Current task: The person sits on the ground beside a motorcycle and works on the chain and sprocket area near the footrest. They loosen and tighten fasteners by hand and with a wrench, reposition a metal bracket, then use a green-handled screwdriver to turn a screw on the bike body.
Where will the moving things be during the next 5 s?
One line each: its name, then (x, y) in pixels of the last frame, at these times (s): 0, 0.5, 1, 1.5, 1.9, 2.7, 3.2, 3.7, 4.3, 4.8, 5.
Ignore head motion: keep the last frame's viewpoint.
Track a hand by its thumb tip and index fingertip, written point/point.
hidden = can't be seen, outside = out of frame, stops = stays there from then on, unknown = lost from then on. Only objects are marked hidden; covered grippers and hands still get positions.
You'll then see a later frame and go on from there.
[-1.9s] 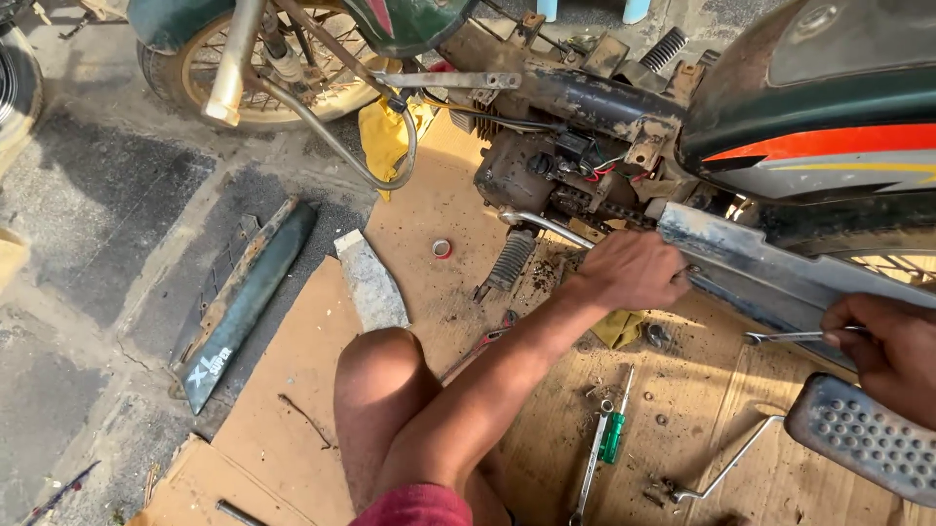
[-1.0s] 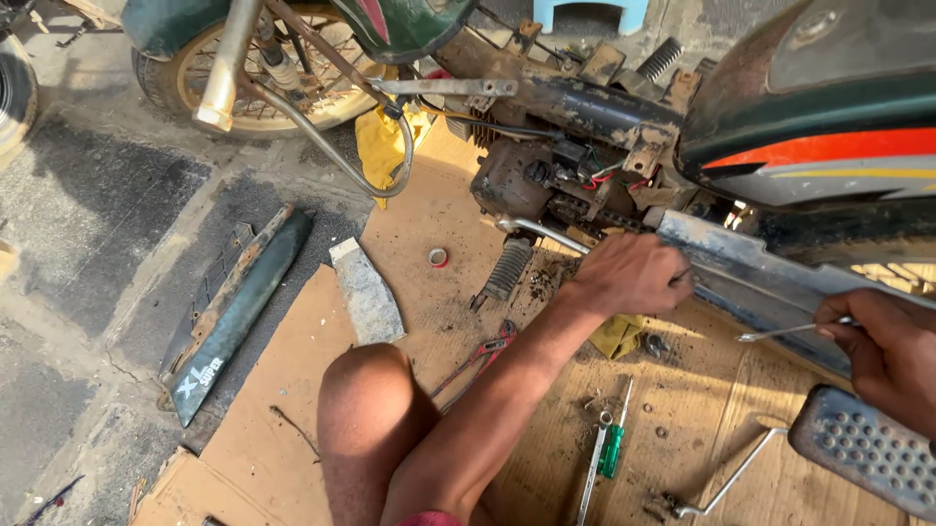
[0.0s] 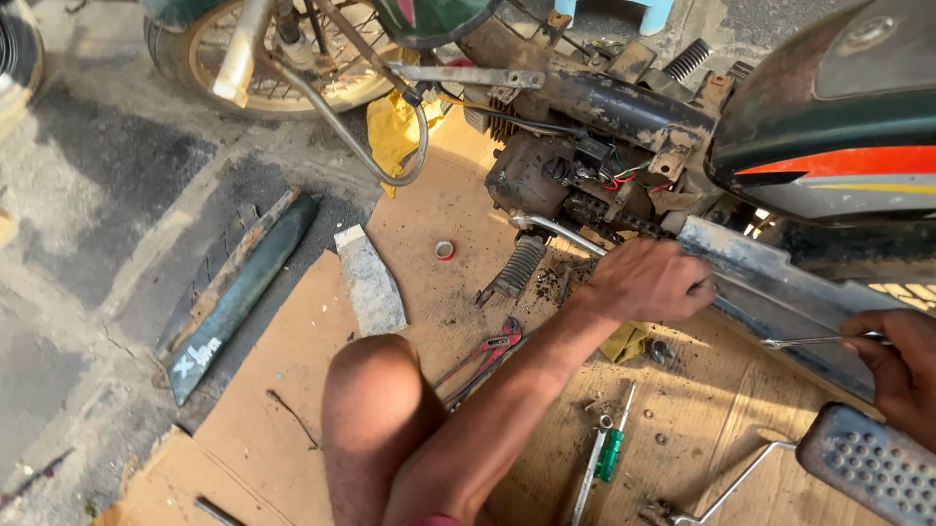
small silver open-end wrench: (823, 340) (768, 300) (713, 269) hidden hidden hidden (722, 296) (724, 294) (732, 293) hidden hidden
left hand: (693, 282)/(669, 294) (693, 289)/(682, 271) (673, 269)/(672, 269) (687, 273)/(672, 259) (679, 260)/(657, 258) (729, 351)/(702, 296) (727, 353)/(703, 283) (705, 354)/(696, 274) (719, 348)/(708, 276) (732, 351)/(721, 284) (716, 347)/(704, 283)
right hand: (865, 340)/(851, 325) (792, 309)/(805, 290) (738, 280)/(731, 248) (716, 264)/(704, 232) (695, 268)/(687, 236) (680, 262)/(658, 237) (730, 298)/(743, 286) (755, 335)/(750, 314) (750, 297)/(756, 291) (698, 273)/(709, 259) (704, 264)/(706, 243)

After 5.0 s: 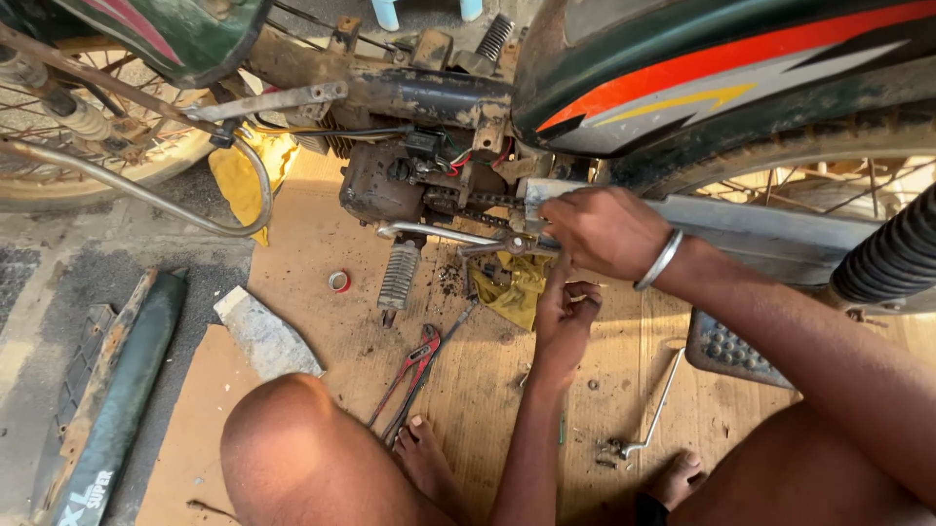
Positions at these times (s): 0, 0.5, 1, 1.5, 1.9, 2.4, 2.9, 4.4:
small silver open-end wrench: hidden hidden hidden (589, 255) (579, 253) (570, 295) (591, 245) hidden
left hand: (599, 302)/(572, 247) (594, 310)/(583, 255) (604, 303)/(596, 256) (582, 308)/(569, 235) (571, 295)/(577, 244) (556, 280)/(547, 250) (585, 281)/(566, 237) unknown
right hand: (555, 235)/(550, 215) (542, 244)/(534, 228) (569, 250)/(562, 236) (604, 292)/(620, 273) (565, 268)/(558, 279) (575, 318)/(582, 326) (602, 250)/(612, 238) (584, 223)/(583, 205)

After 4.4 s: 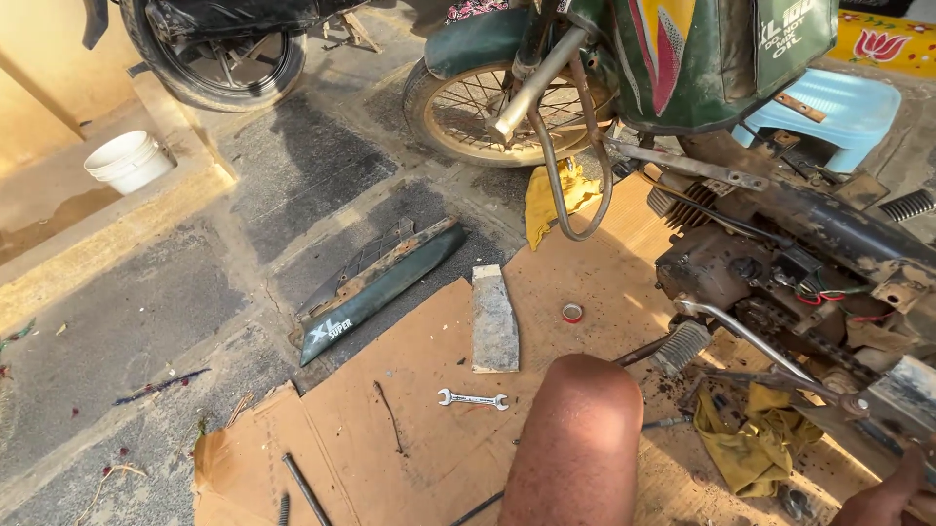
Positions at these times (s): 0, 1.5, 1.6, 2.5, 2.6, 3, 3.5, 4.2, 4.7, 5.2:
small silver open-end wrench: hidden hidden hidden (929, 474) (924, 480) (907, 487) (935, 521) hidden hidden hidden
right hand: (879, 430)/(897, 413) (904, 476)/(900, 466) (903, 470)/(912, 464) outside outside outside/(922, 522) outside outside (900, 430)/(870, 380) outside

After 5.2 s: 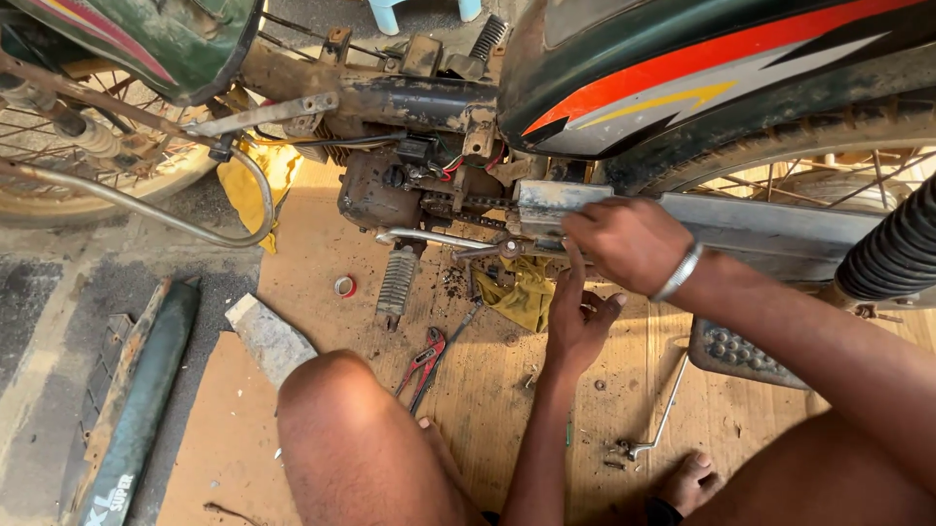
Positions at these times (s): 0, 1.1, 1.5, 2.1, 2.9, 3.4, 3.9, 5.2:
small silver open-end wrench: hidden (569, 249) (614, 223) (656, 230) (656, 258) (658, 285) (658, 289) hidden
left hand: (621, 300)/(573, 242) (578, 269)/(583, 260) (570, 239)/(577, 243) (558, 234)/(563, 233) (568, 237)/(574, 244) (551, 229)/(567, 225) (560, 231)/(569, 234) (559, 237)/(557, 229)
right hand: (590, 247)/(575, 231) (569, 250)/(573, 236) (610, 212)/(616, 206) (654, 226)/(660, 219) (665, 267)/(663, 250) (664, 284)/(652, 268) (674, 288)/(649, 276) (553, 223)/(562, 211)

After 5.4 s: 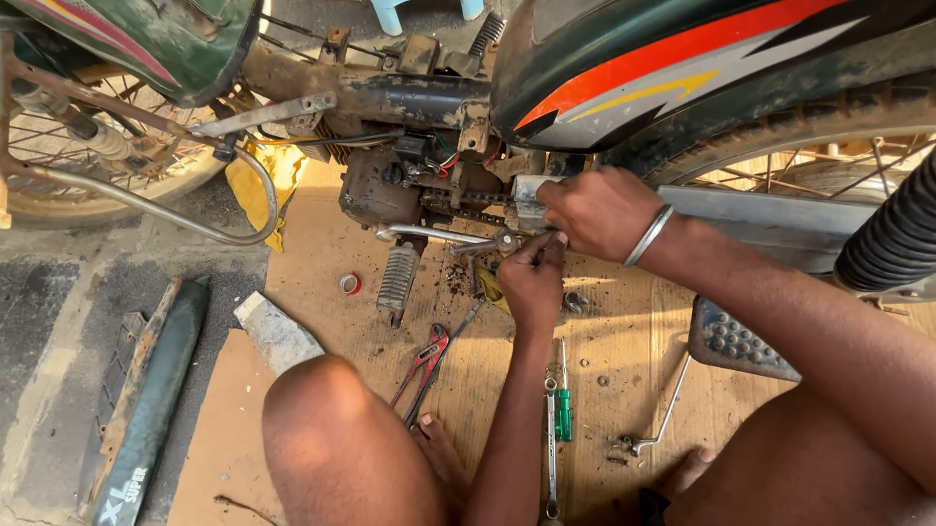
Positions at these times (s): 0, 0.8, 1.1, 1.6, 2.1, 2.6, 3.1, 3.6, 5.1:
small silver open-end wrench: hidden (591, 241) (592, 241) (572, 239) hidden hidden hidden (592, 239) hidden
left hand: (559, 239)/(560, 232) (552, 232)/(549, 231) (562, 237)/(555, 238) (561, 244)/(560, 234) (559, 244)/(554, 229) (551, 244)/(555, 251) (553, 239)/(551, 231) (559, 241)/(556, 233) (549, 230)/(549, 224)
right hand: (550, 223)/(559, 207) (601, 245)/(617, 244) (613, 251)/(627, 250) (579, 236)/(580, 226) (564, 230)/(532, 210) (525, 244)/(515, 234) (576, 232)/(571, 225) (607, 250)/(629, 252) (532, 219)/(503, 193)

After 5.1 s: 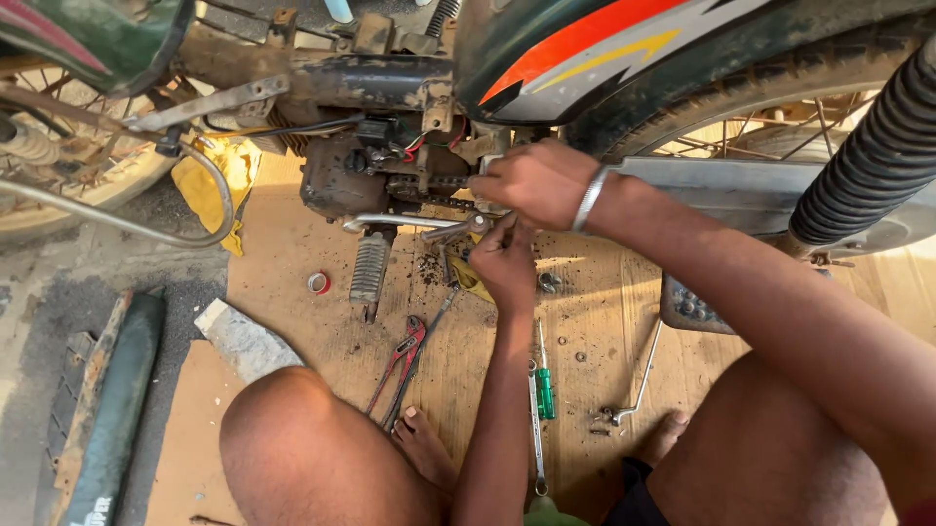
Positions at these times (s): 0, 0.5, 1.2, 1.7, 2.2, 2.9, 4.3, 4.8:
left hand: (528, 213)/(528, 207) (523, 223)/(525, 234) (533, 225)/(538, 238) (530, 229)/(534, 233) (550, 220)/(546, 225) (536, 259)/(537, 255) (542, 231)/(540, 228) (539, 231)/(542, 230)
right hand: (511, 203)/(480, 178) (488, 211)/(491, 208) (494, 217)/(495, 211) (492, 212)/(487, 199) (522, 210)/(505, 190) (554, 205)/(521, 183) (560, 250)/(566, 252) (558, 243)/(564, 243)

